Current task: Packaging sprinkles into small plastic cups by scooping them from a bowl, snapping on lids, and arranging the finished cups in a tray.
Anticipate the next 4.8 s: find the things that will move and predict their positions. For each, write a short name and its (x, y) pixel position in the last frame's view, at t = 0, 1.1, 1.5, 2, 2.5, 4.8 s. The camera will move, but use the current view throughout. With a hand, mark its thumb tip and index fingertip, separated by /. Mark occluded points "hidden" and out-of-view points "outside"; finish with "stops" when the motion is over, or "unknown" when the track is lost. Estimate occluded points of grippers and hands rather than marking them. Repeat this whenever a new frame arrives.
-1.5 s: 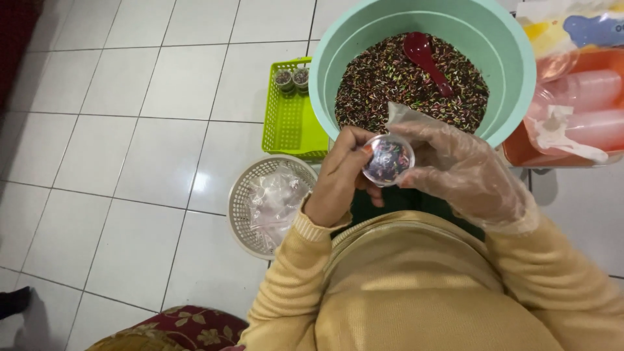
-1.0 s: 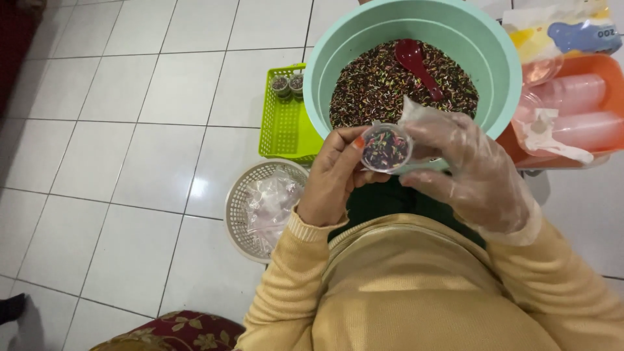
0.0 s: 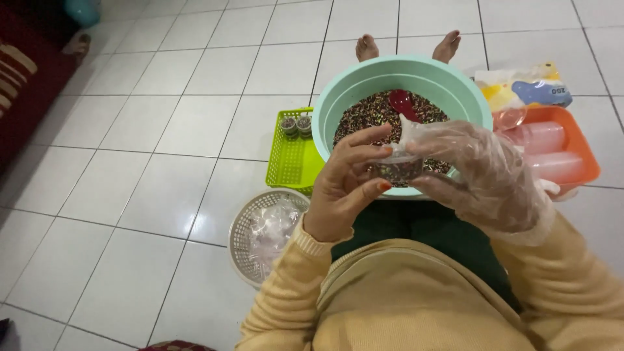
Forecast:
small clear lidded plastic cup: (395, 167) (401, 175) (395, 165) (383, 167) (392, 169) (294, 155)
left hand: (387, 183)/(385, 154) (398, 181)/(400, 160) (400, 181)/(400, 159) (398, 189)/(381, 144) (395, 195)/(383, 147) (297, 162)/(294, 165)
right hand: (415, 180)/(417, 145) (416, 176)/(414, 155) (418, 173)/(415, 160) (404, 192)/(393, 175) (430, 199)/(405, 152) (522, 201)/(506, 165)

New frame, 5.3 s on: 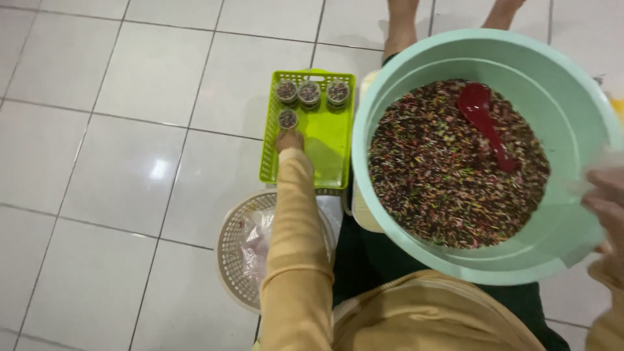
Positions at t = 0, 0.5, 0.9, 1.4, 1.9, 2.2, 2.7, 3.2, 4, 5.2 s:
small clear lidded plastic cup: hidden hidden hidden hidden hidden hidden outside outside (604, 231) (598, 284)
left hand: (285, 135)/(282, 134) (261, 134)/(253, 138) (343, 144)/(333, 119) (411, 165)/(398, 126) (481, 189)/(492, 157) (515, 201)/(530, 167) (573, 229)/(581, 187) (617, 214)/(588, 150) (601, 263)/(598, 194) outside/(612, 188)
right hand: (598, 243)/(588, 196) outside outside (591, 199)/(599, 169) (587, 147)/(591, 142) (561, 143)/(563, 139) outside outside outside outside

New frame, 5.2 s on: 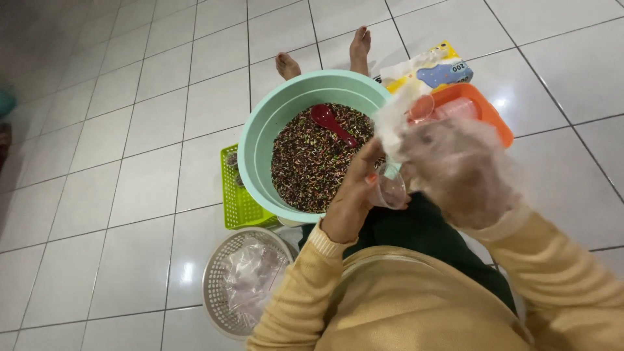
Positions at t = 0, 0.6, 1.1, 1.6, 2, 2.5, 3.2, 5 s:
small clear lidded plastic cup: (388, 187) (369, 187) (293, 177) (301, 175) (303, 175) (280, 144) (279, 110) (305, 122)
red plastic spoon: (331, 123) (331, 123) (331, 123) (331, 123) (331, 123) (331, 123) (329, 120) (307, 106)
crumpled white tissue: (395, 119) (404, 94) (412, 140) stops
left hand: (370, 170)/(381, 134) (359, 177)/(374, 143) (270, 181)/(279, 145) (281, 181)/(278, 147) (283, 182)/(281, 148) (266, 144)/(266, 126) (272, 108)/(270, 96) (296, 119)/(296, 115)
right hand: (416, 142)/(412, 128) (417, 122)/(417, 120) (413, 162)/(416, 154) (435, 151)/(442, 146) (454, 163)/(446, 157) (411, 142)/(392, 135) (349, 129)/(363, 131) (333, 95)/(325, 96)

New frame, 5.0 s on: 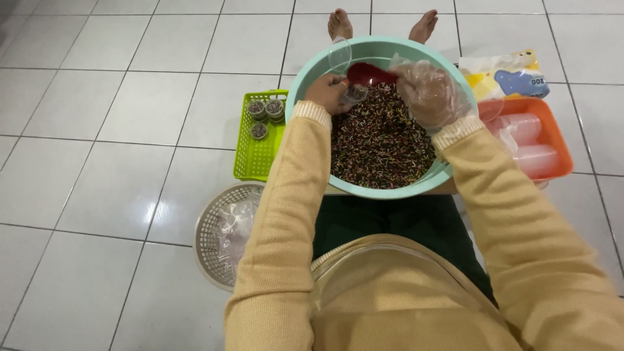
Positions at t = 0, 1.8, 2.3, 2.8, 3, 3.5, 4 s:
red plastic spoon: (371, 74) (386, 86) (375, 67) (386, 85) (387, 80) (385, 71) (383, 77)
left hand: (347, 85)/(345, 81) (339, 86)/(339, 83) (347, 102)/(346, 85) (335, 86)/(339, 80) (334, 86)/(337, 82) (337, 85)/(342, 80) (332, 82)/(335, 78)
right hand: (404, 70)/(394, 69) (447, 77)/(402, 79) (407, 66)/(396, 66) (444, 75)/(405, 75) (433, 78)/(404, 73) (415, 64)/(402, 66) (447, 84)/(408, 69)

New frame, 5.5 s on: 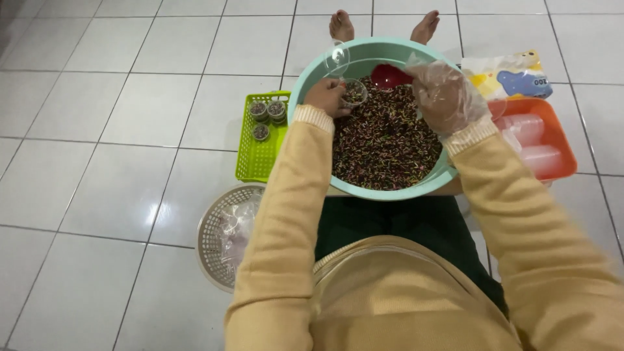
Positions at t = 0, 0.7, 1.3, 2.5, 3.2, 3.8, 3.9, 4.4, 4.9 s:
small clear lidded plastic cup: (353, 94) (358, 111) (357, 105) stops
red plastic spoon: (392, 76) (408, 83) (400, 83) (400, 79) (392, 71) (390, 99) (392, 97) (382, 74) (398, 89)
left hand: (345, 90)/(342, 87) (350, 109)/(352, 98) (347, 104)/(350, 93) (347, 110)/(349, 94) (350, 108)/(352, 94) (349, 108)/(352, 95) (349, 109)/(352, 94) (349, 109)/(350, 95) (345, 107)/(347, 90)
right hand: (423, 73)/(412, 70) (443, 78)/(439, 80) (432, 77)/(417, 75) (429, 78)/(418, 75) (434, 72)/(416, 68) (421, 94)/(404, 89) (426, 97)/(405, 87) (430, 77)/(410, 64) (426, 88)/(412, 84)

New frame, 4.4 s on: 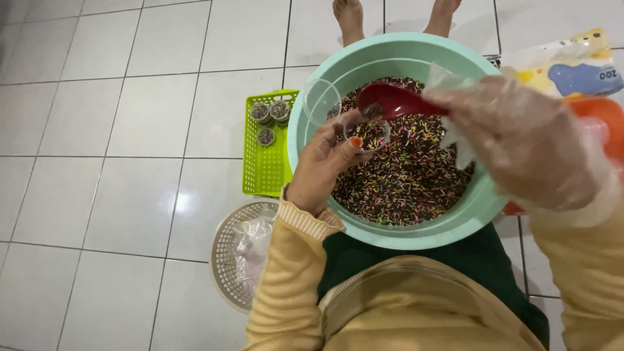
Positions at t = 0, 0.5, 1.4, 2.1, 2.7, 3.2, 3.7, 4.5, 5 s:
red plastic spoon: (398, 101) (417, 96) (413, 90) (416, 100) (408, 94) (415, 100) (409, 86) (420, 96) (436, 97)
right hand: (462, 106)/(434, 87) (453, 96)/(435, 88) (454, 92)/(441, 83) (498, 171)/(476, 82) (449, 91)/(430, 89) (489, 147)/(446, 89) (460, 93)/(437, 79) (479, 94)/(452, 86) (500, 100)/(474, 76)

